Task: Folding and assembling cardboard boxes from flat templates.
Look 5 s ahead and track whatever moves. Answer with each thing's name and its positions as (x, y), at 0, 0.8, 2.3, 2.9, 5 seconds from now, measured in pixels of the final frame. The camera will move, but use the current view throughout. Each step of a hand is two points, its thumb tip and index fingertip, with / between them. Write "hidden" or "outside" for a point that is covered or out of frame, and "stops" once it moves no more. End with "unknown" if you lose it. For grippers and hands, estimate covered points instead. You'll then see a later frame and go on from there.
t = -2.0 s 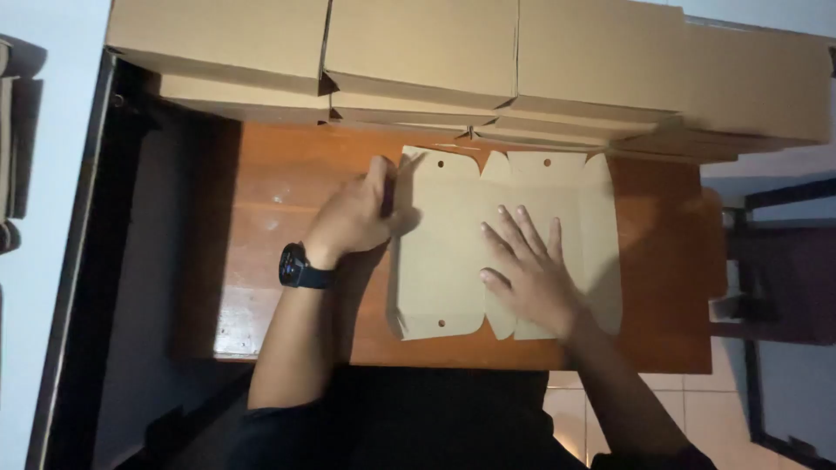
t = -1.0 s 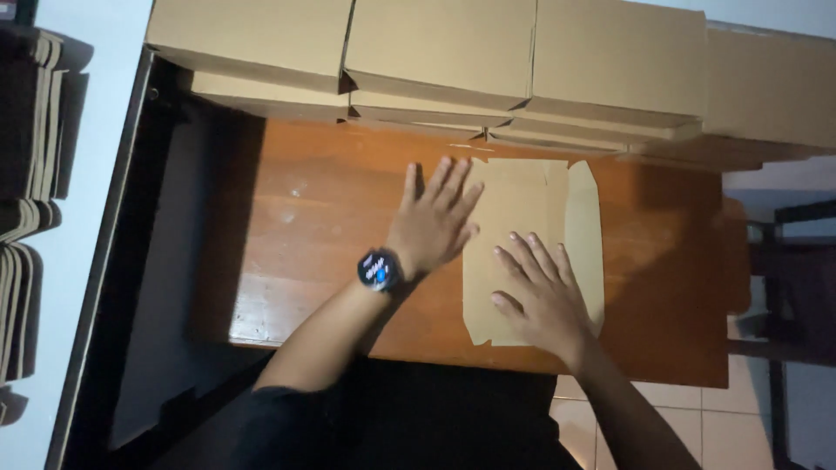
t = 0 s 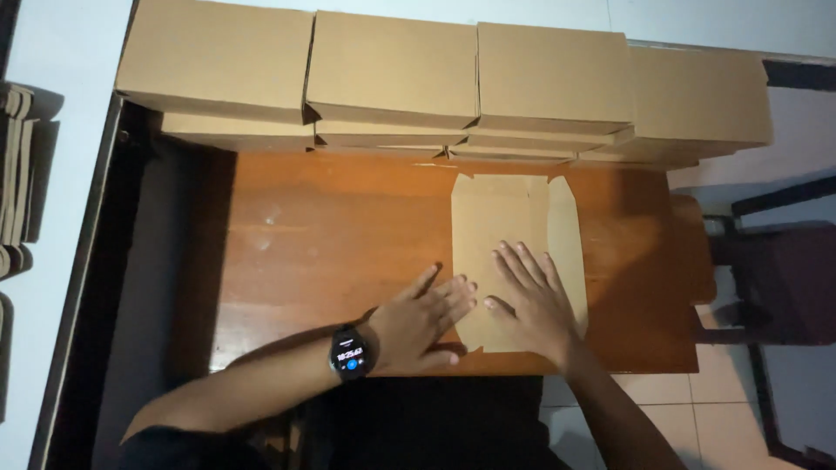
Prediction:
brown cardboard box template: (519, 261) (539, 261) (512, 266) (516, 269) (540, 275)
left hand: (461, 364)/(470, 302) (479, 265)/(486, 259) (422, 203)/(392, 178) (422, 208)/(400, 180) unknown
right hand: (483, 301)/(493, 256) (527, 293)/(521, 261) (427, 345)/(410, 287) (428, 281)/(420, 237) (443, 329)/(420, 290)

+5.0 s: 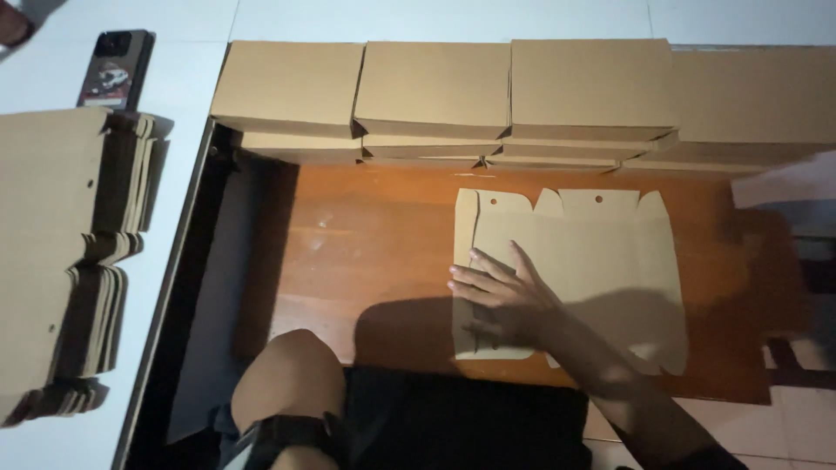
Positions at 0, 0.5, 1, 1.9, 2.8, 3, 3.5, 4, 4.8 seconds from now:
brown cardboard box template: (570, 278) (568, 280) (564, 278) (580, 280) (605, 228) (642, 229) (653, 214) (647, 210) (579, 222)
right hand: (469, 329)/(448, 289) (466, 324)/(450, 287) (461, 319)/(462, 276) (508, 214)/(506, 197) (588, 173)/(583, 162) (563, 189)/(565, 166) (543, 172)/(545, 181) (534, 166)/(538, 181) (533, 182)/(535, 156)

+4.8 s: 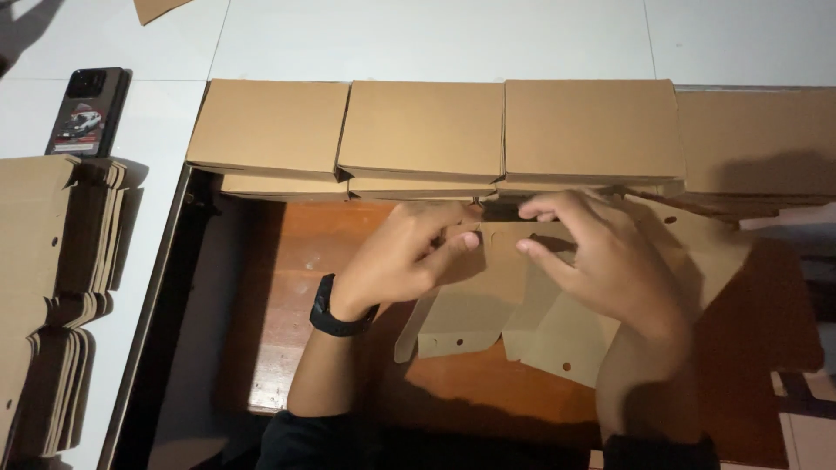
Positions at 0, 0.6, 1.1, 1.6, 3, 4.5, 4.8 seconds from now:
brown cardboard box template: (575, 294) (621, 284) (614, 288) (591, 296) (517, 285) stops
left hand: (477, 237)/(478, 241) (494, 251)/(472, 262) (493, 248)/(466, 256) (493, 254)/(469, 261) (495, 266)/(470, 272) (487, 286)/(494, 264) (497, 263)/(477, 265)
right hand: (526, 244)/(527, 216) (515, 242)/(518, 250) (526, 248)/(529, 246) (519, 252)/(520, 259) (522, 258)/(523, 232) (528, 290)/(526, 259) (514, 268)/(553, 198)

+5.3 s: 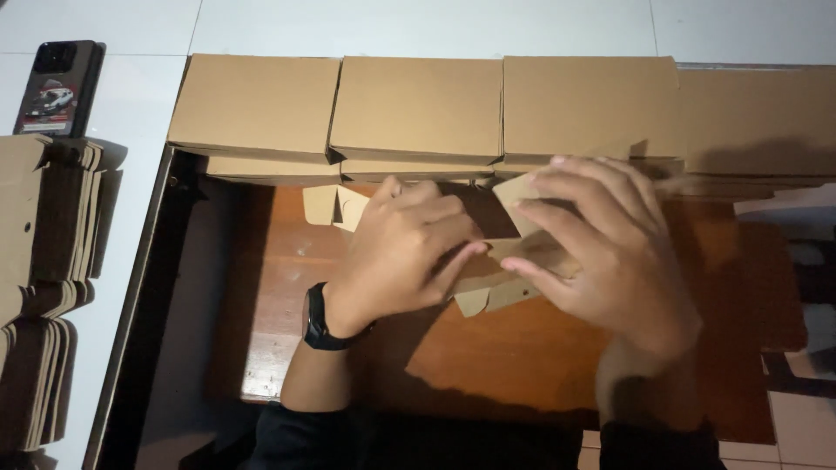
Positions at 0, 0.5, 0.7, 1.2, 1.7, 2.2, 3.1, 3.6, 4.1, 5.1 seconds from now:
brown cardboard box template: (503, 255) (503, 255) (503, 250) (496, 245) (480, 250) (468, 251) (418, 260) (413, 251) (416, 246) (385, 256)
left hand: (484, 239)/(466, 246) (489, 242)/(466, 253) (490, 242)/(466, 251) (474, 238)/(464, 238) (455, 240)/(460, 246) (444, 210)/(449, 213) (482, 220)/(475, 224) (480, 221)/(461, 213) (426, 205)/(430, 210) (471, 216)/(481, 207)
right hand: (503, 262)/(521, 207) (505, 250)/(509, 249) (507, 240)/(513, 248) (499, 237)/(503, 225) (555, 229)/(536, 177) (520, 229)/(520, 219) (508, 214)/(514, 228) (490, 211)/(486, 206) (540, 208)/(537, 185) (503, 220)/(519, 191)

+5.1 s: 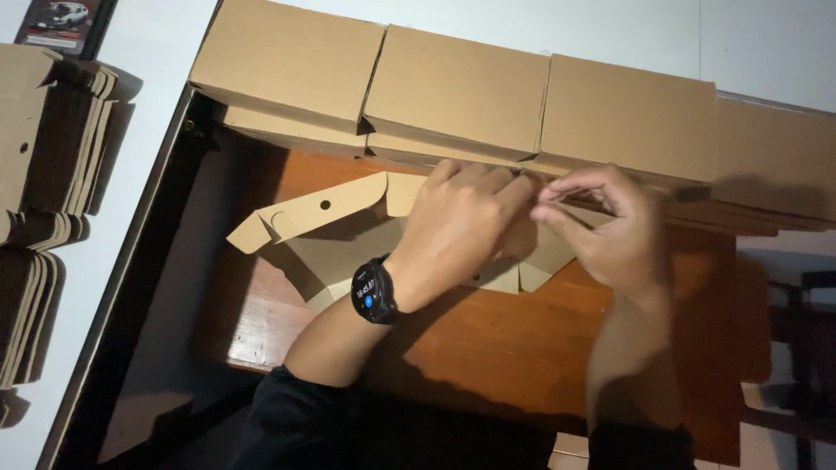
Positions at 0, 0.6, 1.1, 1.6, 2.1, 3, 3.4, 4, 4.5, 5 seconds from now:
brown cardboard box template: (411, 238) (394, 238) (385, 242) (395, 239) (486, 229) (613, 201) (493, 83) (620, 161) (604, 222) (618, 218)
left hand: (509, 209)/(520, 201) (522, 201)/(509, 205) (527, 195)/(506, 205) (532, 201)/(515, 211) (528, 261)/(552, 191) (468, 179)/(453, 185) (357, 136)/(342, 146) (232, 232)/(340, 64) (446, 166)/(449, 143) (442, 162)/(469, 168)
right hand: (536, 218)/(558, 191) (543, 209)/(548, 206) (547, 199)/(548, 202) (542, 201)/(556, 220) (686, 175)/(667, 175) (805, 328)/(827, 336) (731, 218)/(761, 173) (816, 177)/(813, 193) (779, 190)/(770, 201) (802, 188)/outside

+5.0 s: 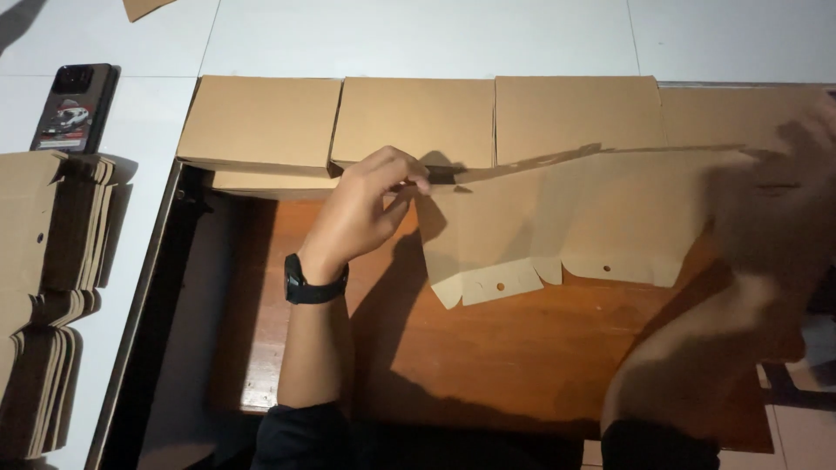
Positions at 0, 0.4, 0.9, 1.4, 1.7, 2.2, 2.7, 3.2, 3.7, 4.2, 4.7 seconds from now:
brown cardboard box template: (575, 215) (590, 217) (593, 216) (597, 213) (605, 215) (605, 216) (607, 219) (575, 223) (568, 217) (590, 223) (593, 230)
left hand: (404, 190)/(427, 191) (425, 210)/(441, 227) (444, 215)/(467, 219) (455, 225)/(472, 240) (475, 239)/(473, 229) (485, 229)/(461, 237) (486, 225)/(470, 229) (469, 210)/(444, 216) (452, 216)/(429, 224) (464, 210)/(448, 227) (446, 222)/(447, 224)
right hand: (747, 160)/(778, 127) (492, 247)/(481, 232) (507, 214)/(504, 203) (504, 222)/(491, 201) (500, 222)/(495, 219) (499, 218)/(489, 222) (509, 213)/(500, 218) (565, 193)/(561, 191) (517, 209)/(530, 196) (491, 210)/(496, 217) (481, 222)/(484, 211)

